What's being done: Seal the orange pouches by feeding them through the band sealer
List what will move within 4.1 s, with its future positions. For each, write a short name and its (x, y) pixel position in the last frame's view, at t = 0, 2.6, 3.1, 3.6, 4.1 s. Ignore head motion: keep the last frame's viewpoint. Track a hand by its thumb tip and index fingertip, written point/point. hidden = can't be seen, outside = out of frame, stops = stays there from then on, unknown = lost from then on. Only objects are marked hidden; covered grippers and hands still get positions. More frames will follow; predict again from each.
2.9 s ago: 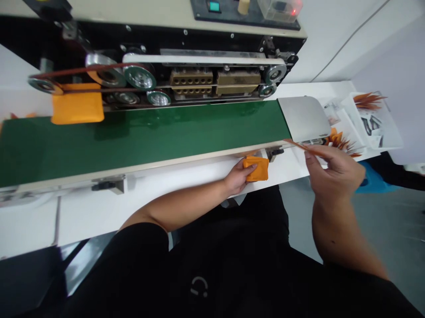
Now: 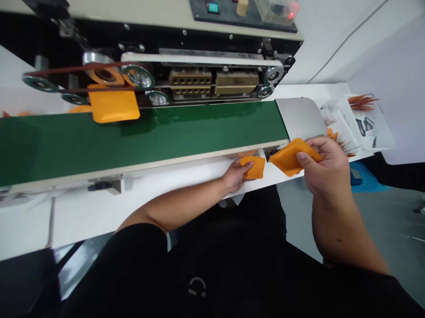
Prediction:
orange pouch: (292, 157) (173, 101) stops
orange pouch: (253, 167) (253, 167) (255, 166) (257, 167) (300, 141)
right hand: (293, 154)/(301, 148) (246, 180)/(248, 177) (264, 177)/(258, 169) (265, 173)/(258, 173) (304, 145)/(307, 140)

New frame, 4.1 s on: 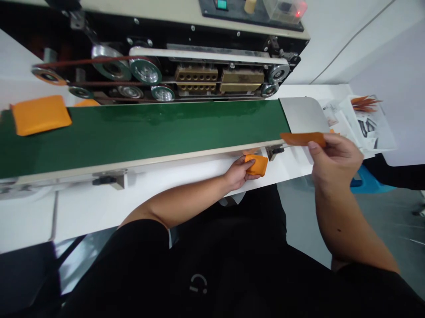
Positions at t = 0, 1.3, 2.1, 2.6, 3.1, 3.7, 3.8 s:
orange pouch: (303, 139) (272, 90) (77, 103) stops
orange pouch: (257, 164) (256, 165) (260, 162) (299, 161) (298, 94) (266, 94) (266, 94)
left hand: (257, 159)/(255, 158) (256, 160)/(256, 158) (258, 161)/(254, 160) (261, 162)/(258, 167) stops
right hand: (307, 143)/(310, 139) (274, 101)/(275, 101) (265, 171)/(274, 165) (304, 163)/(310, 168) (307, 107)/(308, 99) (288, 98)/(288, 94) (291, 99)/(292, 98)

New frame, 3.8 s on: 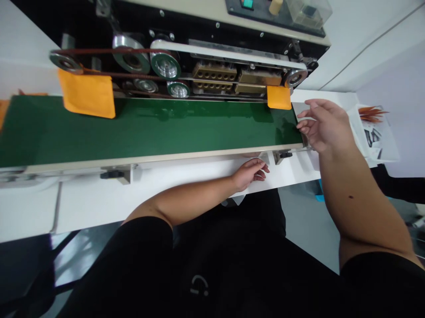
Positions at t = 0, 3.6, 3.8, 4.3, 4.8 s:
orange pouch: hidden (387, 106) (336, 150) (273, 167) (277, 164)
white printed sachet: hidden (406, 106) (347, 152) (275, 160) (268, 172)
left hand: (267, 160)/(264, 168) (272, 165)/(266, 170) (274, 170)/(269, 169) (273, 167)/(266, 162) (275, 171)/(266, 163)
right hand: (305, 104)/(305, 103) (369, 112)/(372, 107) (327, 155)/(329, 143) (272, 171)/(278, 161) (278, 169)/(281, 164)

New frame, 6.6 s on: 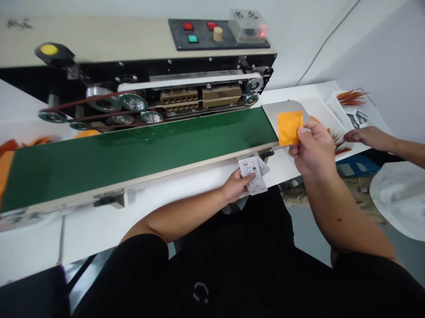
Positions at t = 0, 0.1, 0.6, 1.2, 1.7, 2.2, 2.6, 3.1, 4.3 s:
orange pouch: (290, 128) (288, 114) (267, 100) (238, 105) (238, 105) (238, 105) (238, 105) (238, 105) hidden
white printed sachet: hidden hidden hidden hidden (261, 184) (267, 174) (269, 169) (295, 129) (290, 121)
right hand: (294, 127)/(302, 128) (292, 115)/(299, 115) (272, 105)/(275, 100) (259, 110)/(269, 114) (254, 190)/(261, 178) (267, 178)/(270, 179) (269, 175)/(273, 176) (294, 133)/(302, 133) (300, 121)/(309, 124)

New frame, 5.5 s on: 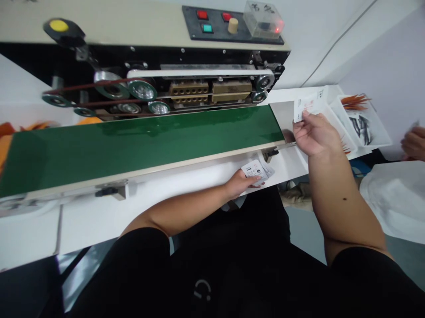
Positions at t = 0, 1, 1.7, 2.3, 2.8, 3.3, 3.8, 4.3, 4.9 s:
white printed sachet: (306, 108) (272, 96) (266, 98) (24, 139) stops
white printed sachet: (254, 171) (254, 172) (254, 172) (253, 169) (255, 171) (272, 163) (284, 143) (283, 110) (263, 101)
right hand: (298, 112)/(312, 114) (271, 106)/(282, 111) (267, 105)/(280, 109) (275, 168)/(276, 167) (260, 176)/(263, 169) (273, 164)/(279, 169) (284, 144)/(294, 149) (283, 109)/(291, 111) (267, 96)/(272, 101)

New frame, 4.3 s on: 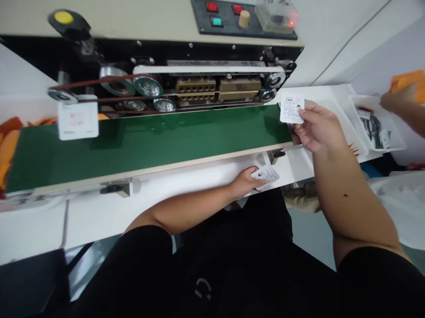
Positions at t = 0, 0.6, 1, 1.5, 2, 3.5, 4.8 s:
white printed sachet: (292, 110) (272, 100) (248, 102) (248, 102) (248, 102) (248, 102) hidden
white printed sachet: (266, 178) (265, 177) (263, 170) (262, 170) (263, 179) (266, 100) (167, 106)
left hand: (272, 182)/(263, 177) (271, 182)/(263, 177) (265, 176)/(262, 171) (265, 174)/(262, 169) (267, 181)/(262, 179) (261, 177)/(263, 170) (261, 177)/(262, 173)
right hand: (293, 108)/(301, 111) (276, 94)/(281, 99) (292, 149)/(292, 149) (268, 177)/(268, 175) (273, 173)/(273, 175) (272, 102)/(274, 104) (318, 158)/(316, 165)

